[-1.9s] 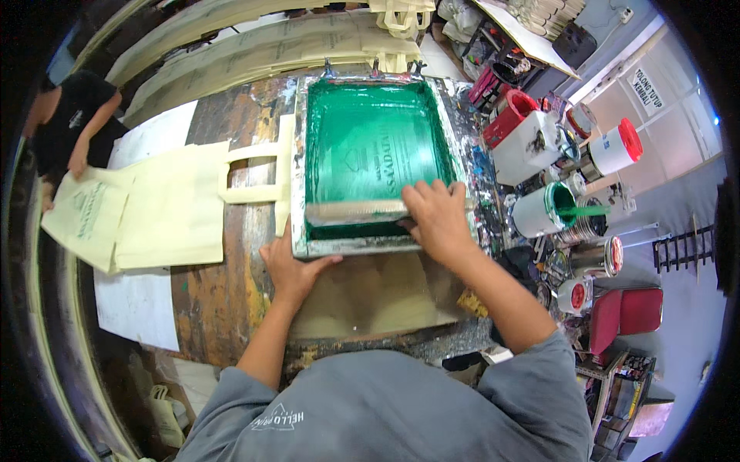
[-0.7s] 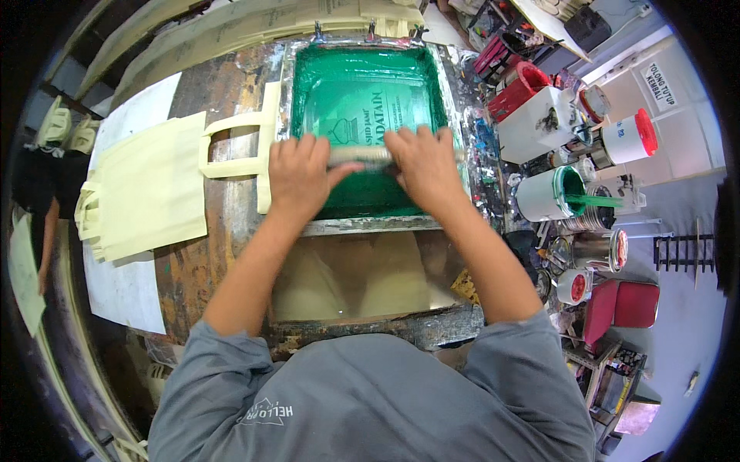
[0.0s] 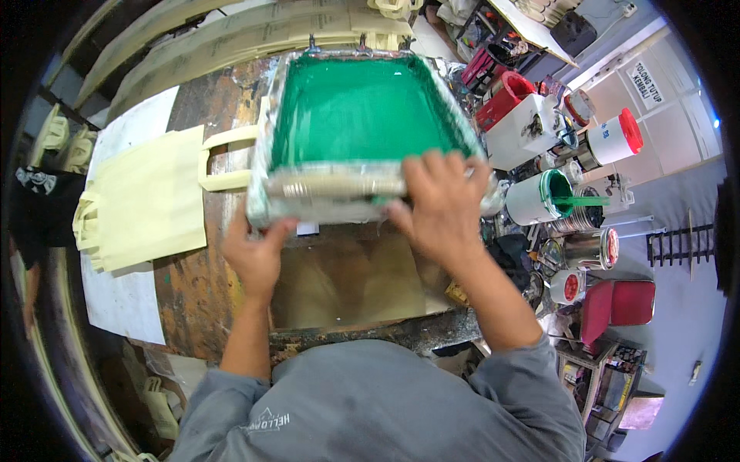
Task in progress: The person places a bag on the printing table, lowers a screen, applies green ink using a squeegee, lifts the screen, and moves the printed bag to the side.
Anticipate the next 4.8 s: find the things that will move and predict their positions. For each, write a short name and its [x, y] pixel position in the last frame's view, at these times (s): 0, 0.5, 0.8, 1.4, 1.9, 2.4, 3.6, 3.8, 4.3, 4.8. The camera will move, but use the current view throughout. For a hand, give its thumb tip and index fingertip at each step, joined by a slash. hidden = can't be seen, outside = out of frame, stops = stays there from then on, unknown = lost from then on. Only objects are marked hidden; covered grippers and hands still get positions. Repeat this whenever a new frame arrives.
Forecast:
wooden squeegee: [376, 185] [386, 38] [389, 18] [382, 63] [377, 94] [369, 190] [363, 171] [366, 197] [375, 204] [348, 17]
printing screen with green ink: [364, 127] [383, 85] [386, 61] [378, 52] [357, 120] [361, 146] [364, 143] [364, 143] [369, 139] [331, 70]
pale yellow tote bag: [257, 150] [347, 159] [323, 133] [169, 135] [169, 135] [169, 135] [169, 135] [169, 135] hidden hidden
pale yellow tote bag: hidden hidden [361, 210] [358, 149] [264, 159] [264, 159] [264, 159] [264, 159] [264, 159] [346, 155]
left hand: [294, 217]/[260, 193] [263, 201]/[250, 205] [222, 136]/[214, 141] [383, 241]/[373, 195] [302, 178]/[264, 139] [319, 253]/[271, 206] [350, 182]/[318, 173] [354, 205]/[322, 194] [304, 238]/[270, 209] [276, 197]/[259, 197]
right hand: [379, 200]/[408, 168] [373, 33]/[433, 41] [367, 10]/[426, 16] outside/[422, 21] [385, 109]/[411, 78] [387, 193]/[388, 171] [393, 183]/[384, 157] [395, 209]/[388, 183] [391, 218]/[396, 192] [377, 22]/[436, 37]

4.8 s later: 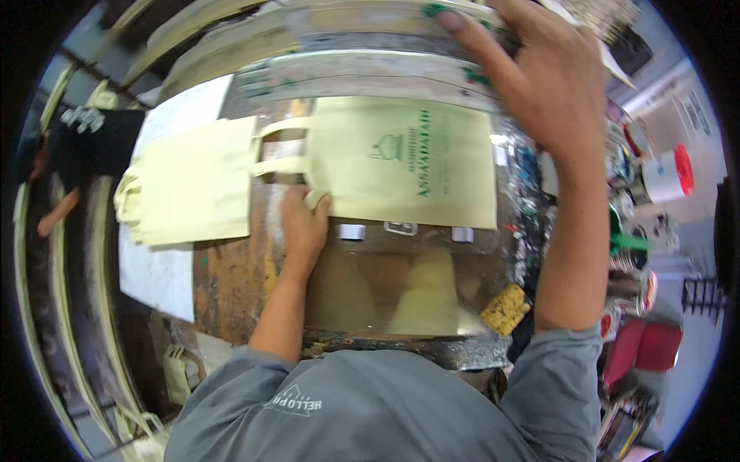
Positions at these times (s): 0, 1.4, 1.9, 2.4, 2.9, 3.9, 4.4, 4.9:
wooden squeegee: [405, 23] [433, 35] [431, 96] [429, 134] [419, 138] [418, 182] [418, 219] [429, 35]
printing screen with green ink: [387, 77] [430, 86] [441, 89] [421, 148] [414, 153] [417, 154] [413, 152] [400, 84]
pale yellow tote bag: [399, 162] [257, 118] [257, 118] [257, 118] [257, 118] [257, 118] [257, 118] hidden
pale yellow tote bag: hidden [378, 156] [407, 163] [314, 158] [314, 158] [314, 158] [314, 158] [391, 161]
left hand: [324, 197]/[307, 193] [446, 253]/[444, 192] [480, 272]/[476, 207] [355, 222]/[323, 178] [363, 258]/[320, 204] [406, 193]/[374, 181] [346, 255]/[317, 214] [333, 190]/[310, 182]
right hand: [435, 31]/[498, 52] [448, 36]/[516, 67] [432, 10]/[499, 39] [458, 164]/[467, 121] [438, 153]/[439, 133] [444, 197]/[440, 170] [424, 246]/[444, 220] [494, 42]/[521, 23]

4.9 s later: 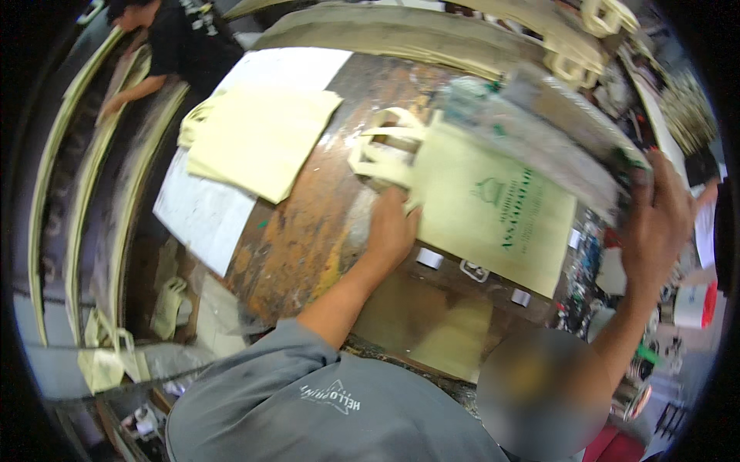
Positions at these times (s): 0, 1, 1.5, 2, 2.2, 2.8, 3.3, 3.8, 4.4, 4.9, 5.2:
wooden squeegee: [584, 121] [597, 130] [600, 147] [601, 146] [622, 149] [591, 155] [508, 261] [537, 140] [523, 167] [502, 245] [487, 278]
printing screen with green ink: [532, 144] [549, 137] [549, 146] [559, 162] [574, 163] [553, 174] [513, 203] [515, 210] stops
pale yellow tote bag: [491, 208] [293, 75] [293, 75] [293, 75] [293, 75] [293, 75] [293, 75] hidden hidden hidden hidden
pale yellow tote bag: [264, 139] [262, 141] [263, 120] [471, 184] [491, 199] [420, 168] stops
left hand: [421, 209]/[401, 192] [264, 187]/[268, 162] [252, 148]/[260, 133] [500, 265]/[503, 237] [521, 313]/[526, 255] [474, 173]/[445, 124] [424, 277]/[402, 215] [437, 270]/[415, 188] [514, 171]/[487, 145] [486, 257]/[472, 221] [412, 275]/[398, 230]
right hand: [633, 160]/[652, 147] [636, 162]/[647, 159] [624, 165]/[644, 172] [604, 152]/[635, 159] [625, 135]/[633, 170] [585, 168]/[616, 167] [514, 284]/[532, 265] [549, 159]/[558, 136] [536, 190]/[542, 165] [511, 268]/[523, 244] [476, 300]/[505, 284]

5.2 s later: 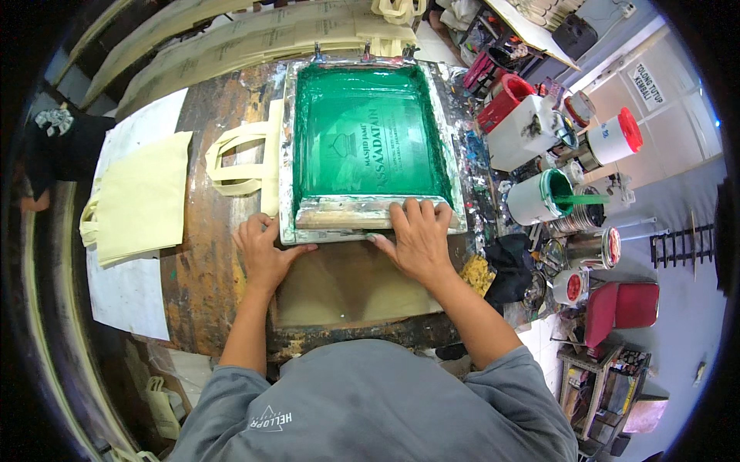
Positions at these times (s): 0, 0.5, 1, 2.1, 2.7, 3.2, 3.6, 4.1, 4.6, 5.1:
wooden squeegee: [375, 216] [383, 47] [394, 25] [378, 119] [367, 111] [362, 77] [369, 160] [380, 207] [369, 23] [379, 22]
printing screen with green ink: [370, 148] [379, 93] [380, 69] [364, 134] [370, 147] [369, 147] [369, 147] [367, 145] [347, 72] [352, 63]
pale yellow tote bag: [272, 159] [356, 166] [320, 140] [42, 161] [42, 161] [42, 161] [42, 161] [42, 161] hidden hidden
pale yellow tote bag: hidden hidden [272, 160] [272, 160] [272, 160] [272, 160] [272, 160] [272, 160] [356, 159] [227, 140]
left hand: [310, 250]/[279, 218] [277, 196]/[251, 192] [208, 147]/[203, 152] [311, 200]/[274, 159] [326, 255]/[277, 207] [356, 85]/[327, 70] [361, 170]/[326, 163] [315, 254]/[273, 211] [285, 198]/[252, 185] [146, 154]/[141, 153]
right hand: [376, 240]/[395, 212] [379, 44]/[439, 54] [379, 26]/[431, 30] [404, 141]/[417, 103] [385, 122]/[384, 97] [382, 92]/[378, 67] [397, 170]/[388, 148] [389, 221]/[393, 198] [401, 27]/[432, 20] [431, 15]/outside

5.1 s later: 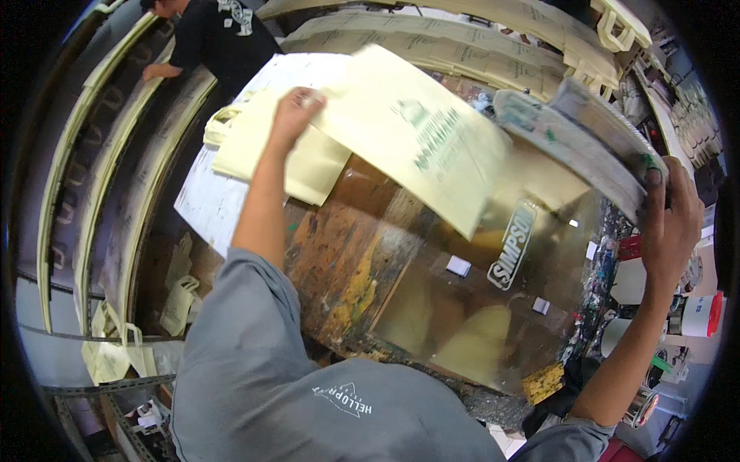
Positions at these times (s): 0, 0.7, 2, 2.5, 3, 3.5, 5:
wooden squeegee: [613, 133] [618, 137] hidden hidden [615, 166] [529, 271] [523, 260]
printing screen with green ink: [572, 150] [571, 146] [619, 170] [587, 149] [586, 192] [538, 219] [541, 223]
pale yellow tote bag: [410, 136] [331, 56] [331, 56] [331, 56] [331, 56] [331, 56] hidden
pale yellow tote bag: [283, 150] [295, 150] [509, 213] [504, 212] [442, 181] stops
left hand: [323, 101]/[315, 96] [299, 171]/[301, 165] [515, 322]/[531, 269] [521, 328]/[535, 278] [514, 214]/[491, 167] [451, 288]/[432, 224] [509, 261]/[491, 239]
right hand: [655, 162]/[670, 150] [647, 167]/[665, 160] [648, 116]/[654, 159] [637, 120]/[650, 157] [607, 183]/[637, 183] [536, 291]/[549, 273] [531, 281]/[540, 259]

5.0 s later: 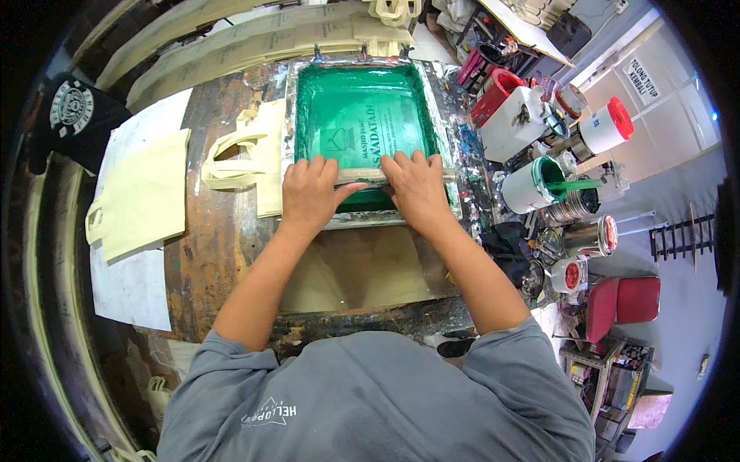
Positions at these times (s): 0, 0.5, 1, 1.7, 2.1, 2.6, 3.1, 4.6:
wooden squeegee: [372, 177] [375, 197] [364, 31] [389, 27] [380, 26] [381, 122] [378, 165] [368, 182]
printing screen with green ink: [368, 136] [366, 135] [364, 76] [381, 66] [380, 60] [360, 121] [364, 136] [366, 136]
pale yellow tote bag: [272, 158] [272, 158] [347, 156] [172, 158] stops
pale yellow tote bag: hidden hidden hidden [356, 146] [361, 148] [276, 156] stops
left hand: [358, 185]/[329, 176] [312, 236]/[277, 202] [272, 192]/[253, 195] [268, 171]/[241, 139] [396, 235]/[385, 180] [319, 193]/[286, 157] [325, 241]/[279, 199] [357, 189]/[327, 174]
right hand: [394, 190]/[388, 167] [374, 217]/[395, 190] [369, 31]/[422, 42] [365, 21]/[417, 25] [360, 10]/[421, 37] [396, 137]/[405, 104] [394, 176]/[395, 154] [392, 187]/[386, 166]

